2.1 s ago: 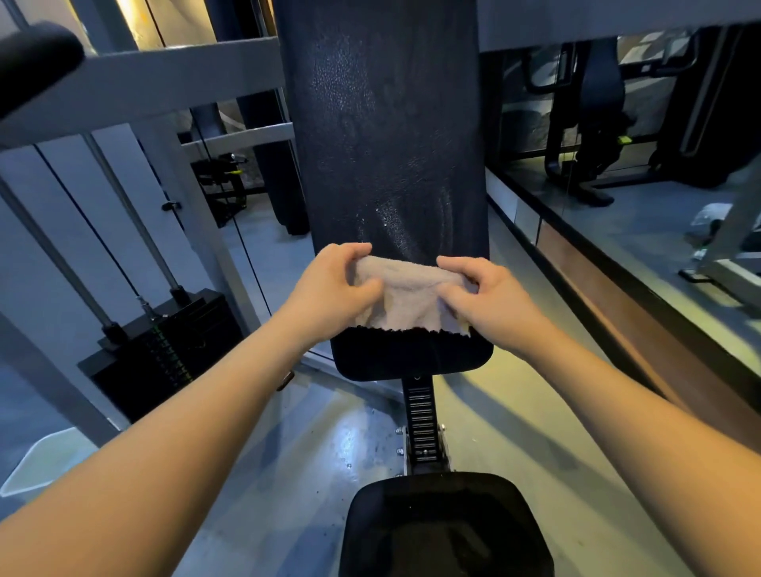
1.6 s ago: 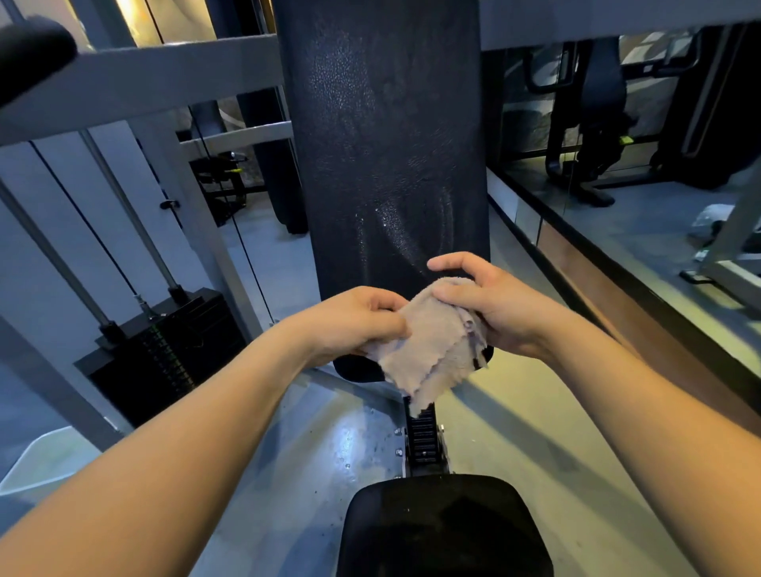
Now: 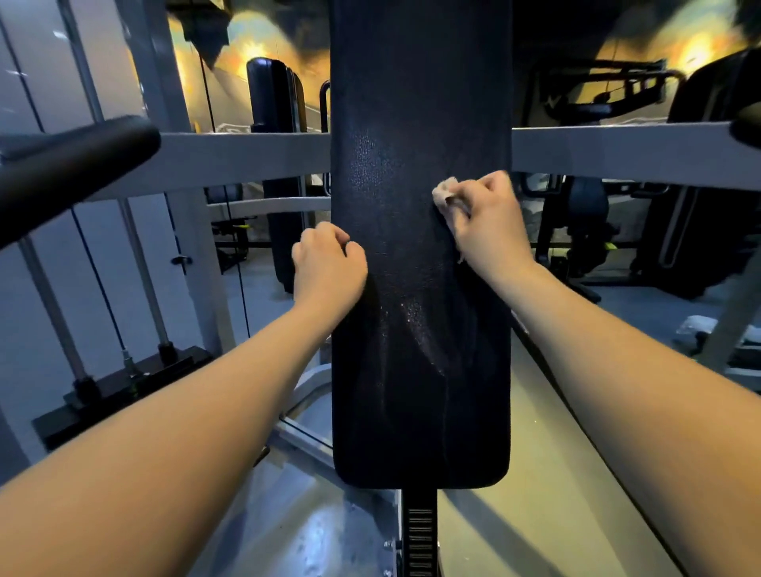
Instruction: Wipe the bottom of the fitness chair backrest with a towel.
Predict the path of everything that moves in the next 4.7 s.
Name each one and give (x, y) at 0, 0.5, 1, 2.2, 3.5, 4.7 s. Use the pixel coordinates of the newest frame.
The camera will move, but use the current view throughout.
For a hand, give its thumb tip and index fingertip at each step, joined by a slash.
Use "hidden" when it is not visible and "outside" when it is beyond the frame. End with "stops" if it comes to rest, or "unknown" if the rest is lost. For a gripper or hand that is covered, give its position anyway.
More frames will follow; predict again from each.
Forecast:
small light gray towel: (448, 199) (480, 164) (467, 150) (391, 235) (423, 287) (456, 354)
left hand: (345, 242)/(344, 243) (328, 249)/(326, 259) (326, 250)/(324, 261) (320, 252)/(325, 265) (322, 252)/(324, 264) (327, 249)/(326, 260)
right hand: (453, 206)/(452, 201) (496, 169)/(487, 156) (471, 155)/(464, 157) (397, 240)/(398, 239) (427, 305)/(431, 297) (478, 368)/(455, 351)

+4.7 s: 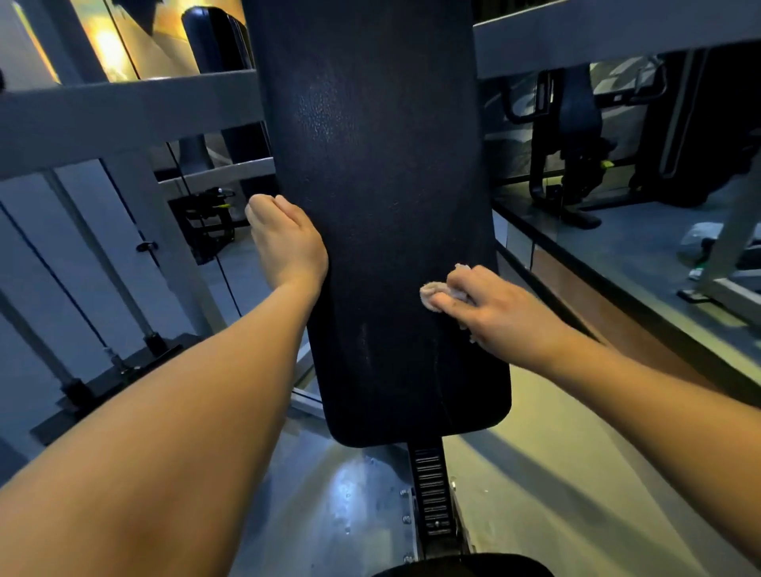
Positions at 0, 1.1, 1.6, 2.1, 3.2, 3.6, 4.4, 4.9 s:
small light gray towel: (440, 295) (473, 277) (487, 276) (487, 247) (459, 308) (453, 277) (435, 420) (478, 370)
left hand: (274, 198)/(278, 213) (414, 243)/(408, 197) (415, 246)/(406, 199) (426, 258)/(409, 207) (398, 271)/(404, 228) (347, 307)/(348, 266) (338, 311)/(345, 267) (344, 322)/(347, 269)
right hand: (466, 306)/(438, 293) (508, 291)/(474, 279) (511, 302)/(489, 273) (507, 273)/(488, 249) (481, 341)/(459, 307) (471, 304)/(459, 272) (478, 440)/(436, 411) (503, 407)/(479, 365)

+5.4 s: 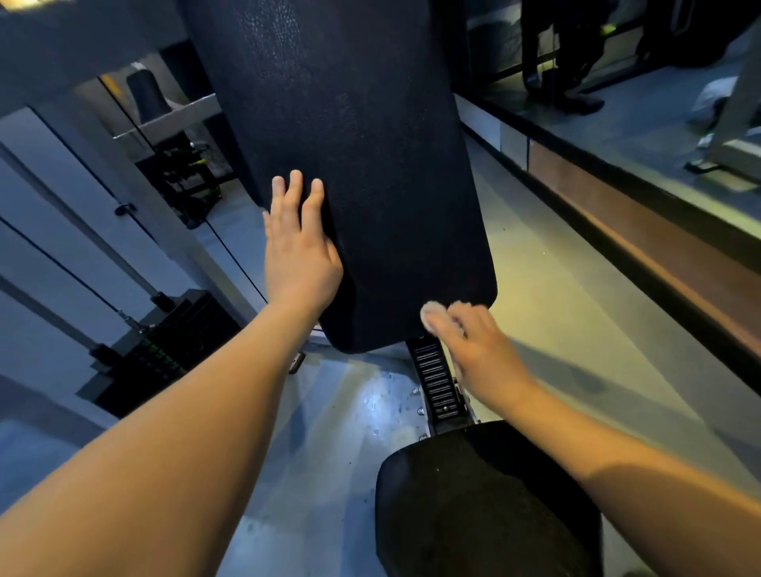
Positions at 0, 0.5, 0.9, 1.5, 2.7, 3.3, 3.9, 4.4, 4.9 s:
small light gray towel: (435, 316) (344, 175) (337, 255) (351, 276) (298, 257) (352, 238) (396, 241) (485, 330) (477, 321)
left hand: (315, 229)/(309, 183) (295, 244)/(279, 198) (293, 251)/(281, 199) (296, 257)/(281, 201) (256, 307)/(267, 261) (309, 316)/(298, 258) (318, 318)/(299, 257) (383, 320)/(391, 258) (378, 318)/(394, 270)
right hand: (462, 349)/(430, 313) (370, 204)/(346, 177) (375, 265)/(341, 258) (385, 282)/(354, 280) (338, 260)/(304, 255) (380, 250)/(350, 240) (427, 254)/(396, 242) (494, 342)/(486, 322) (494, 312)/(484, 288)

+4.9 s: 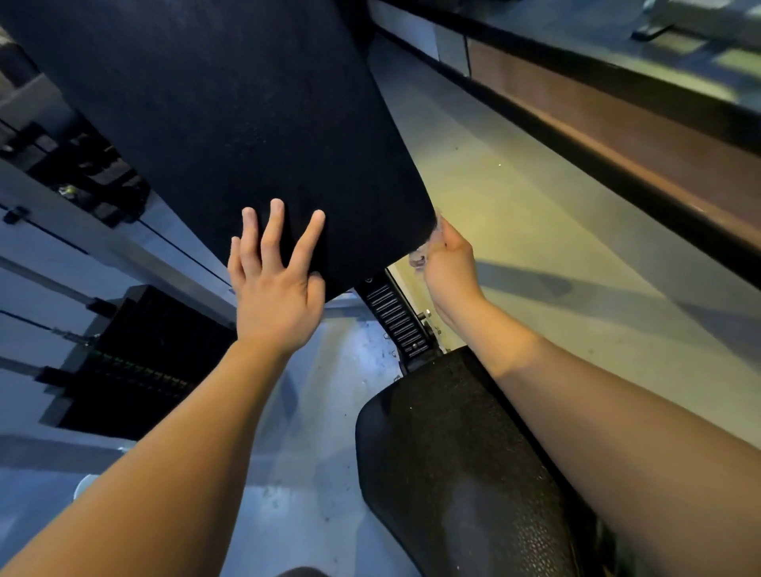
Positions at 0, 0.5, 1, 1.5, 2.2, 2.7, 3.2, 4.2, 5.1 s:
small light gray towel: (422, 250) (410, 277) (387, 289) (410, 267) (327, 324) (348, 299) (332, 312) (403, 264) (355, 317)
left hand: (309, 272)/(310, 214) (308, 272)/(310, 212) (309, 274)/(312, 213) (306, 273)/(308, 217) (279, 286)/(306, 226) (263, 292)/(297, 231) (261, 293)/(298, 233) (273, 297)/(301, 234) (349, 308)/(353, 302)
right hand: (437, 236)/(422, 212) (422, 267)/(407, 267) (388, 282)/(383, 280) (416, 272)/(398, 258) (330, 326)/(324, 304) (344, 313)/(334, 295) (332, 319)/(330, 295) (413, 273)/(401, 268) (382, 282)/(381, 281)

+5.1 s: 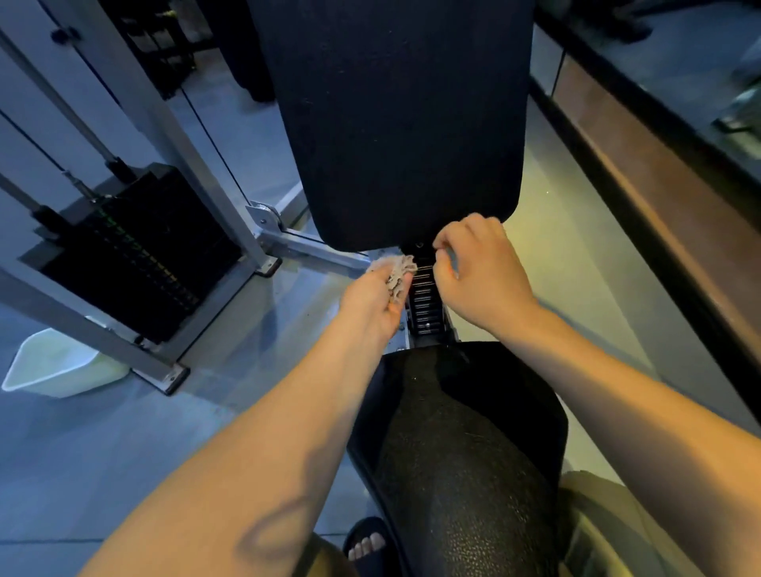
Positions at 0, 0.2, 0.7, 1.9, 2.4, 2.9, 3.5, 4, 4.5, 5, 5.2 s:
small light gray towel: (400, 275) (405, 260) (392, 266) (321, 191) (335, 126) (344, 179) (316, 66) (366, 103) (408, 146) (413, 261) (449, 165)
left hand: (397, 264)/(404, 260) (405, 253)/(410, 242) (390, 263)/(390, 249) (323, 229)/(302, 182) (312, 113)/(306, 70) (353, 221)/(355, 200) (310, 98)/(319, 79) (358, 141)/(365, 117) (406, 171)/(408, 151) (405, 275)/(406, 272) (451, 178)/(448, 175)
right hand: (447, 249)/(445, 249) (443, 240)/(439, 222) (441, 240)/(440, 224) (428, 254)/(438, 226) (431, 256)/(437, 226) (426, 250)/(432, 225) (428, 216)/(432, 200) (459, 234)/(447, 191) (471, 238)/(450, 191) (496, 240)/(487, 223) (500, 224)/(496, 210)

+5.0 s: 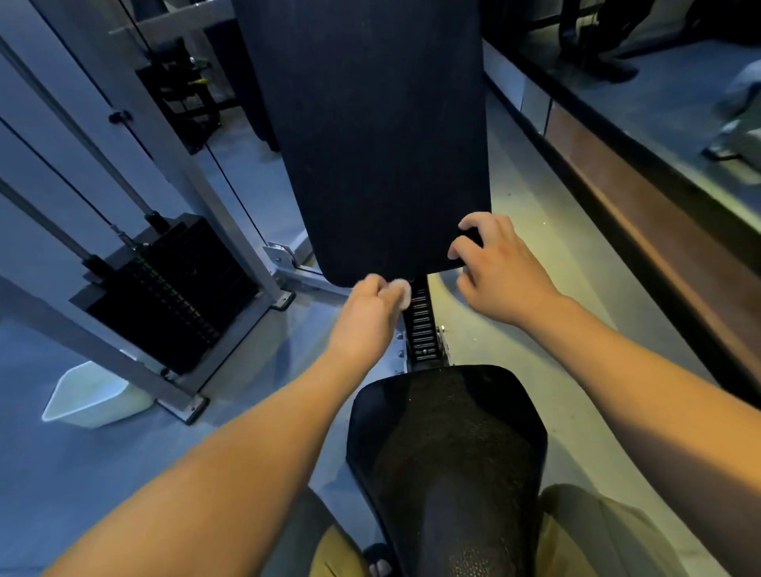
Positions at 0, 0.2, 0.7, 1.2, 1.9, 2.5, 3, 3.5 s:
small light gray towel: (401, 294) (423, 216) (422, 300) (393, 210) hidden hidden hidden outside
left hand: (395, 306)/(396, 303) (424, 226)/(424, 223) (420, 292)/(426, 283) (383, 179)/(404, 203) unknown
right hand: (470, 274)/(462, 260) (472, 261)/(469, 249) (459, 261)/(453, 256) (405, 202)/(406, 189) unknown

